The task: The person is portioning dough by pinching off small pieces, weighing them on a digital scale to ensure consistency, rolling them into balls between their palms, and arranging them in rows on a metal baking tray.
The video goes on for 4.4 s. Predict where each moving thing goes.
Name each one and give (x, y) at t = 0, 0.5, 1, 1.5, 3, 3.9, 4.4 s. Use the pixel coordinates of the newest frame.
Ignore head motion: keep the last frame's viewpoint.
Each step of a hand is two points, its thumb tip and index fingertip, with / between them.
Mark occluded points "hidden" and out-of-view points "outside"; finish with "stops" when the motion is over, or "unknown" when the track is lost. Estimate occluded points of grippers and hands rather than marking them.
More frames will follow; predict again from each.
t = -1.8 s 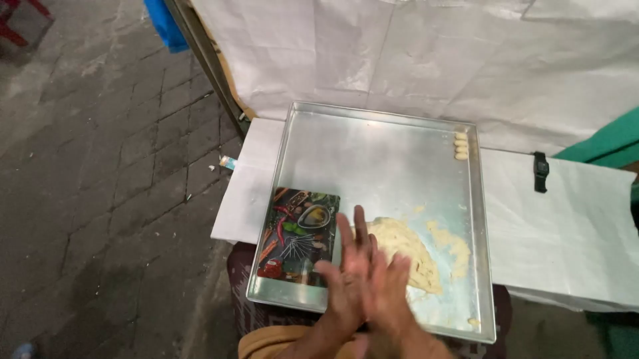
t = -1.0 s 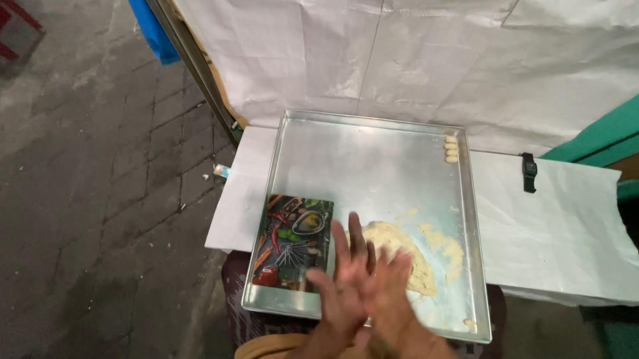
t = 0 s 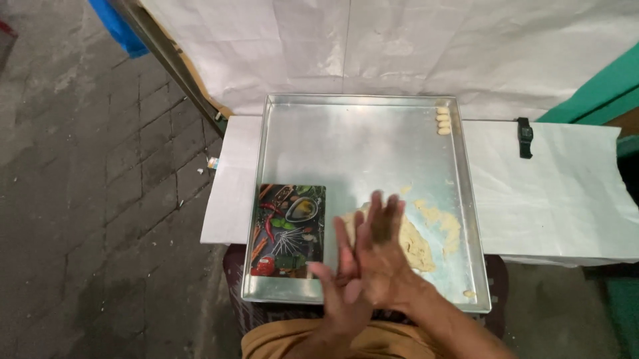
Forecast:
small oval dough piece: hidden hidden hidden hidden (452, 152) (443, 140) (445, 138)
left hand: (309, 267)/(339, 218) (299, 254)/(325, 204) (312, 267)/(334, 214) (316, 252)/(345, 212) (261, 257)/(283, 220) (255, 262)/(275, 224) (258, 256)/(279, 226)
right hand: (344, 300)/(346, 234) (345, 299)/(346, 229) (346, 276)/(346, 262) (348, 250)/(354, 222) (451, 158)/(453, 151) (447, 142)/(451, 137) (456, 144)/(446, 141)

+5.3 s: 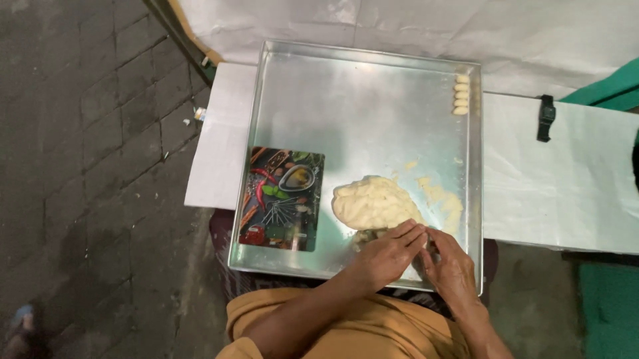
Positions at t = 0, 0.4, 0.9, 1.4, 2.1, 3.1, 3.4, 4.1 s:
small dough piece: hidden (430, 254) (466, 269) (413, 270) (363, 248) (362, 245) (344, 245) (283, 189)
left hand: (409, 253)/(427, 239) (400, 249)/(422, 234) (396, 246)/(430, 234) (415, 282)/(424, 262) (362, 242)/(372, 233) (349, 243)/(362, 229) (346, 260)/(348, 237) (280, 192)/(281, 192)
right hand: (425, 250)/(427, 230) (432, 259)/(430, 251) (481, 275)/(471, 262) (424, 262)/(421, 265) (417, 262)/(433, 249) (363, 253)/(362, 237) (351, 248)/(351, 244) (390, 252)/(386, 252)

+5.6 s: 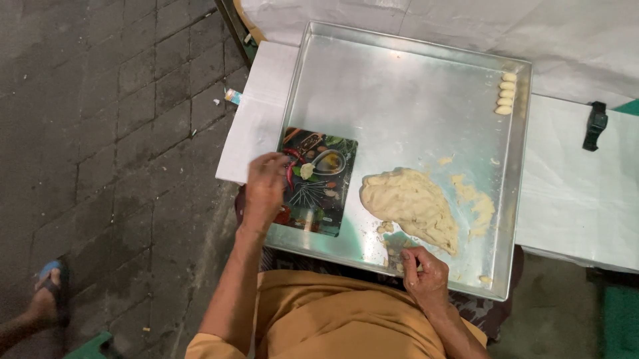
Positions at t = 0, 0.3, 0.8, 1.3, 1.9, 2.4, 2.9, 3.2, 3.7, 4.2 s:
small dough piece: (307, 172) (323, 197) (355, 244) (333, 205) (310, 162) (310, 162) (310, 162) (310, 162) (351, 214) (359, 251)
left hand: (277, 170)/(286, 156) (295, 182)/(322, 166) (361, 247)/(360, 239) (324, 213)/(330, 204) (294, 168)/(298, 159) (286, 168)/(291, 162) (294, 164)/(297, 156) (309, 171)/(308, 153) (344, 215)/(354, 214) (362, 252)/(366, 246)
right hand: (409, 254)/(403, 256) (412, 249)/(405, 255) (363, 242)/(360, 237) (394, 246)/(388, 243) (408, 242)/(400, 230) (407, 241)/(400, 235) (405, 241)/(399, 236) (406, 240)/(400, 234) (366, 226)/(366, 211) (372, 250)/(369, 251)

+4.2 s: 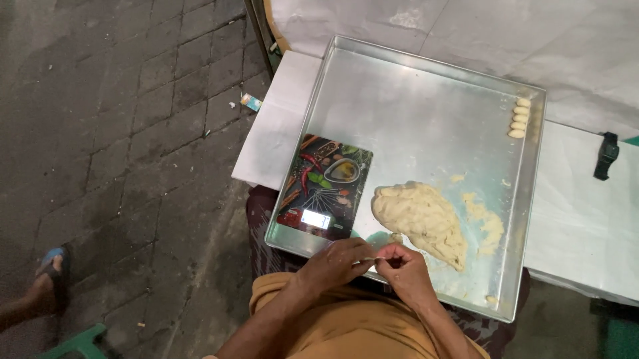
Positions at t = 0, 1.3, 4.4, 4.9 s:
small dough piece: (367, 260) (325, 181) (399, 287) (396, 291)
left hand: (370, 262)/(374, 256) (310, 171)/(311, 160) (348, 259)/(394, 200) (397, 255)/(383, 231)
right hand: (380, 261)/(376, 262) (402, 257)/(400, 250) (358, 276)/(409, 239) (383, 233)/(388, 246)

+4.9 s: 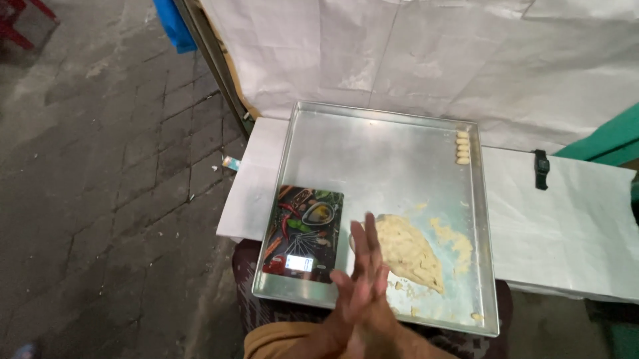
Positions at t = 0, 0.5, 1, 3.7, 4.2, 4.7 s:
left hand: (364, 283)/(343, 261) (328, 290)/(373, 235) (334, 284)/(337, 233) (334, 273)/(365, 223) (339, 287)/(365, 242) (315, 276)/(342, 227)
right hand: (361, 270)/(364, 280) (362, 258)/(393, 248) (349, 310)/(385, 258) (332, 316)/(396, 248) (333, 303)/(410, 244) (390, 318)/(411, 252)

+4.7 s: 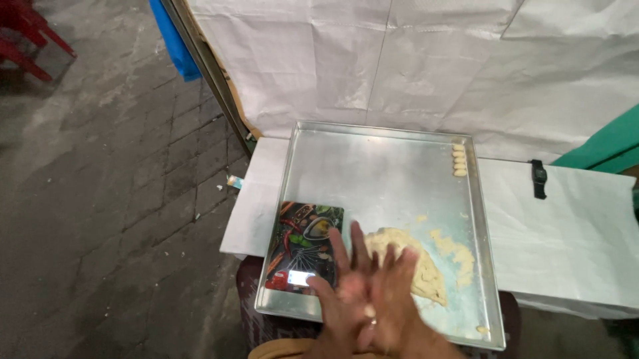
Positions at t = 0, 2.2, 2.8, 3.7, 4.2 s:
left hand: (313, 278)/(339, 230) (318, 283)/(346, 233) (359, 294)/(345, 239) (317, 304)/(351, 247) (313, 271)/(344, 229)
right hand: (388, 318)/(407, 252) (378, 318)/(389, 243) (317, 318)/(334, 240) (354, 284)/(362, 233) (356, 311)/(366, 228)

